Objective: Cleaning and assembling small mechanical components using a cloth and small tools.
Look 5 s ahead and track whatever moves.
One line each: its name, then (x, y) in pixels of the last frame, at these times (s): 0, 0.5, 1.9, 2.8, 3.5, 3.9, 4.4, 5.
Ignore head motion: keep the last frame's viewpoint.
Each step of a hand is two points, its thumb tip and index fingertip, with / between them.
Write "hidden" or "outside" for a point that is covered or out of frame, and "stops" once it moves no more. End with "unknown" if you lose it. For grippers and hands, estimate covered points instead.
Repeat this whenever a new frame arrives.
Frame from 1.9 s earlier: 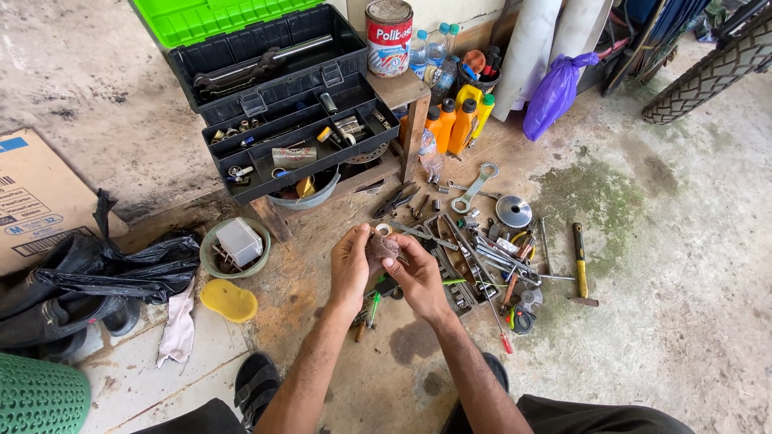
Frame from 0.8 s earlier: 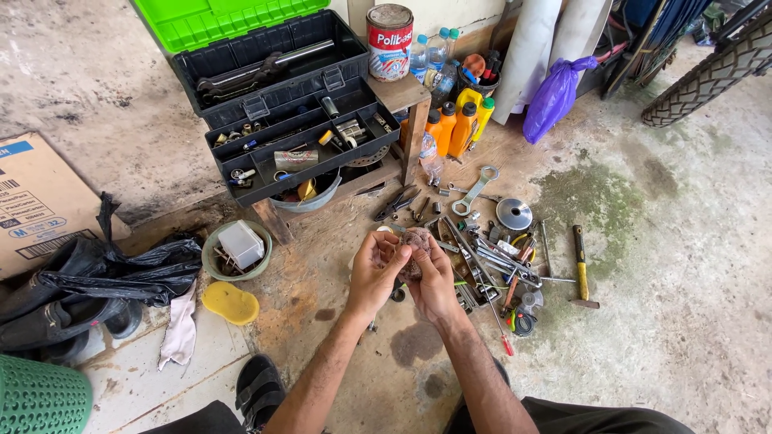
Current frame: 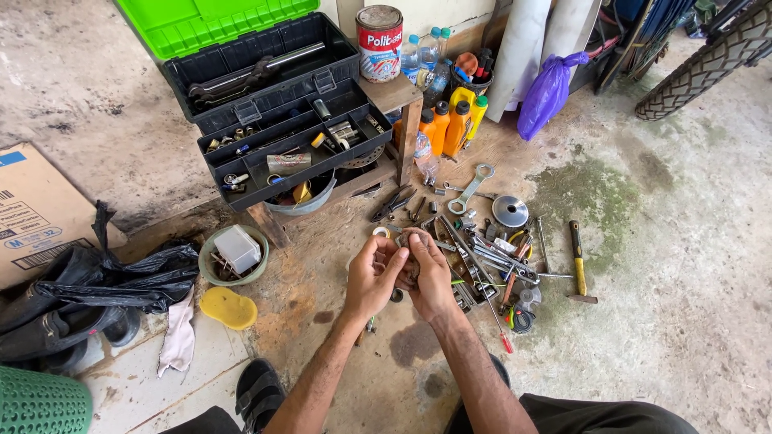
left hand: (404, 252)/(401, 252) (407, 268)/(403, 255) (395, 253)/(398, 245) (396, 255)/(395, 245) (387, 254)/(372, 246) (391, 253)/(378, 241) (392, 257)/(380, 246) (392, 255)/(380, 249)
right hand: (417, 237)/(405, 234) (419, 239)/(404, 232) (405, 238)/(414, 225) (405, 241)/(408, 229) (399, 248)/(406, 229) (408, 243)/(407, 227) (398, 251)/(399, 235) (403, 242)/(393, 241)

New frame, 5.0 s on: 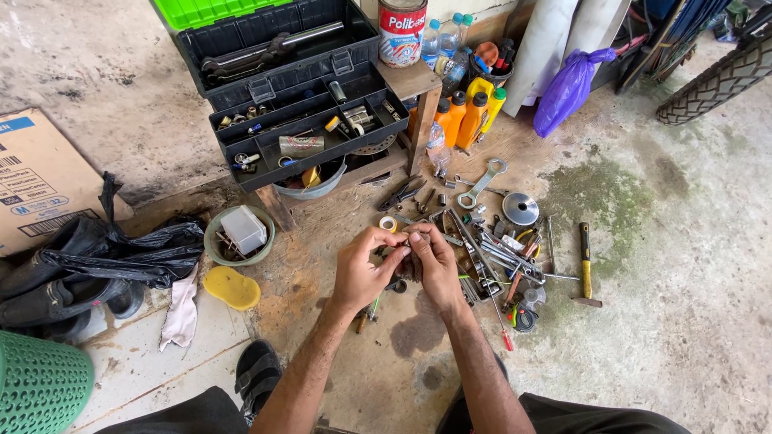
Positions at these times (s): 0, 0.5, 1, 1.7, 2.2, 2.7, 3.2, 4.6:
dirty brown cloth: (414, 259) (417, 278) (402, 277) hidden hidden hidden hidden hidden
tiny metal part: (408, 239) (400, 248) (382, 249) hidden hidden hidden hidden hidden
left hand: (404, 249)/(393, 241) (399, 251)/(394, 237) (377, 247)/(371, 234) (347, 264)/(343, 262) (353, 269)/(349, 268) (356, 266)/(353, 266) (375, 252)/(375, 240) (386, 258)/(382, 245)
right hand: (416, 236)/(406, 234) (405, 254)/(399, 249) (392, 253)/(389, 254) (362, 265)/(366, 262) (354, 261)/(359, 257) (388, 254)/(391, 261) (395, 246)/(389, 241) (400, 246)/(411, 243)

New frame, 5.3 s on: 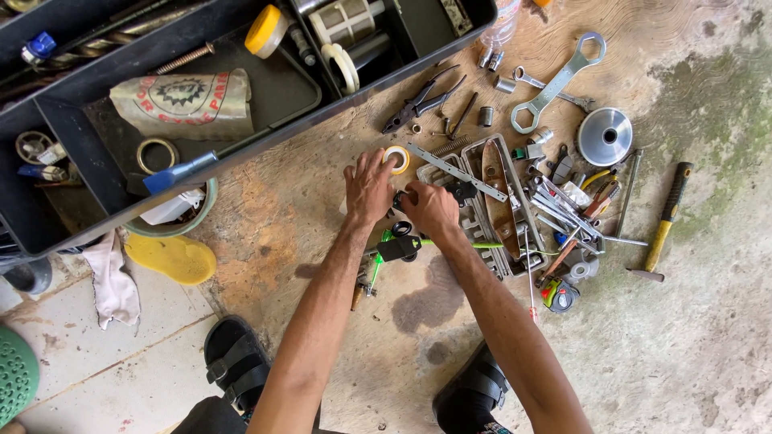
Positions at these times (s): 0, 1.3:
small yellow tape roll: (396, 159) (374, 167)
left hand: (388, 188)/(391, 159) (374, 186)/(368, 163)
right hand: (404, 198)/(408, 189) (395, 167)/(397, 159)

